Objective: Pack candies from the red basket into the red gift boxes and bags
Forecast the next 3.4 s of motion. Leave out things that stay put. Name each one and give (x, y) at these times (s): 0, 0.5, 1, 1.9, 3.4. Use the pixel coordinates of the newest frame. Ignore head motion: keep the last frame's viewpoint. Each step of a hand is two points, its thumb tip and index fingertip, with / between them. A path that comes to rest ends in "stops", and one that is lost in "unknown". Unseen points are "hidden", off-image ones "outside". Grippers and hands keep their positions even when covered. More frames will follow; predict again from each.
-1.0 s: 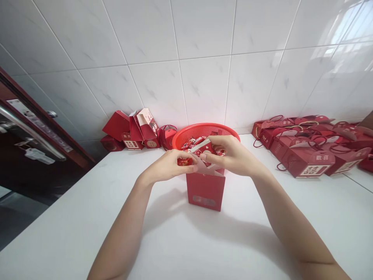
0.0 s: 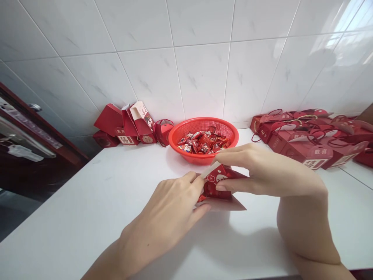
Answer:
red gift bag with clear window: (221, 201) (224, 197) (226, 186) (226, 187) hidden
small flat red candy carton with white edge: (216, 180) (220, 175) (216, 155) (224, 133) hidden
red and gold wrapped candies: (201, 198) (201, 193) (208, 172) hidden hidden
left hand: (204, 201)/(201, 197) (205, 195)/(204, 193) (210, 175)/(215, 177) (218, 183)/(217, 168) (197, 149)/(196, 145)
right hand: (216, 184)/(236, 182) (219, 174)/(232, 177) (217, 161)/(220, 162) (222, 138)/(217, 137) unknown

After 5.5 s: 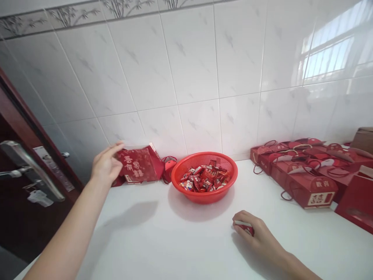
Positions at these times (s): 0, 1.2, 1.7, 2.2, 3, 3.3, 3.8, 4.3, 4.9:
red floral gift bag with Chinese characters: hidden (214, 226) (211, 219) stops
small flat red candy carton with white edge: (244, 228) (244, 235) (238, 239) (236, 233) (242, 228) (242, 229) (243, 231) (245, 226) (248, 223)
red snack packet with gold emblem: hidden hidden hidden hidden hidden (207, 169) (207, 170) (209, 168) (208, 160)
right hand: (236, 222)/(235, 231) (234, 244)/(233, 238) (232, 248)/(234, 245) (231, 234)/(233, 240) (232, 232)/(234, 231) (233, 232)/(234, 232) (235, 231)/(235, 233) (238, 226)/(238, 230) (239, 223)/(238, 225)

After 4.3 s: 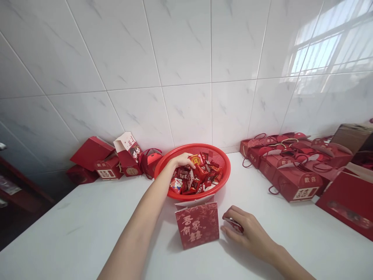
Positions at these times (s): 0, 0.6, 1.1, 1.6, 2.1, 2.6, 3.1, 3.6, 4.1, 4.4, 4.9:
small flat red candy carton with white edge: (234, 225) (236, 221) (240, 213) (211, 156) stops
red snack packet with gold emblem: (197, 163) (197, 155) (189, 155) (187, 159) (192, 155) (196, 154) (202, 169) stops
left hand: (195, 169)/(196, 162) (195, 160)/(196, 149) (183, 152)/(183, 152) (185, 149)/(186, 152) (188, 148)/(187, 152) (190, 147)/(191, 152) unknown
right hand: (226, 225)/(226, 228) (228, 222)/(226, 223) (228, 210)/(228, 210) (209, 149)/(209, 149) (205, 150)/(206, 151) (209, 150)/(208, 150) (208, 153)/(209, 153) stops

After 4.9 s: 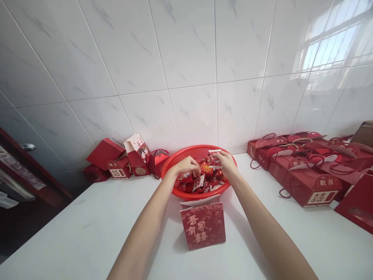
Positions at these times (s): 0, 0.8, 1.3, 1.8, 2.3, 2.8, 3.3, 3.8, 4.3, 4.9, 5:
small flat red candy carton with white edge: (214, 158) (214, 158) (211, 160) (212, 156) (217, 156) (223, 155) (223, 155) (223, 155) (219, 153) (221, 154) (225, 159)
bunch of shiny red and gold candies: hidden hidden (197, 162) (199, 159) (204, 159) (211, 155) (210, 155) (209, 156) (203, 156) (202, 174) (209, 182)
left hand: (197, 171)/(200, 174) (189, 181)/(195, 178) (196, 157)/(195, 153) (193, 160)/(196, 157) (205, 160)/(203, 159) (201, 183)/(198, 183) (197, 193)/(196, 186) (206, 166)/(197, 168) (201, 148)/(200, 151) (183, 180)/(185, 179) (189, 196)/(192, 202)
right hand: (212, 154)/(212, 155) (211, 154)/(211, 155) (207, 156)/(208, 156) (207, 152)/(208, 152) (208, 157)/(211, 154) (214, 152)/(219, 152) (213, 153)/(218, 153) (213, 153)/(218, 152) (209, 152)/(211, 151) (206, 163)/(209, 157) (210, 170)/(211, 163)

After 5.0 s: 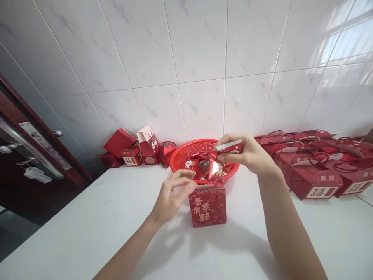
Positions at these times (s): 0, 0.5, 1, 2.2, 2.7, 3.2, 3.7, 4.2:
red floral gift bag with Chinese characters: (208, 205) (210, 204) (210, 204) (209, 203) (210, 202) (216, 223) (216, 230) (217, 232)
small flat red candy carton with white edge: (230, 148) (223, 157) (212, 164) hidden hidden hidden hidden hidden
bunch of shiny red and gold candies: (214, 167) (216, 178) (206, 179) hidden hidden hidden hidden hidden
left hand: (196, 179)/(198, 185) (205, 194)/(206, 173) (206, 195)/(207, 173) (204, 190)/(207, 175) (202, 188)/(205, 178) (206, 196)/(203, 178) (207, 202)/(204, 195) (204, 200)/(202, 191)
right hand: (216, 157)/(217, 151) (215, 166)/(211, 162) (207, 169)/(201, 169) (208, 168)/(203, 169) (219, 184)/(215, 163) (225, 198)/(222, 195) (228, 194)/(221, 198) (226, 198)/(223, 200)

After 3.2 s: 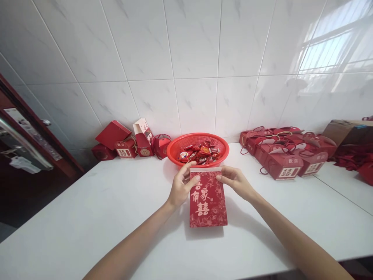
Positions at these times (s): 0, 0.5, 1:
left hand: (200, 177)/(196, 164) (201, 183)/(197, 179) (198, 181)/(196, 176)

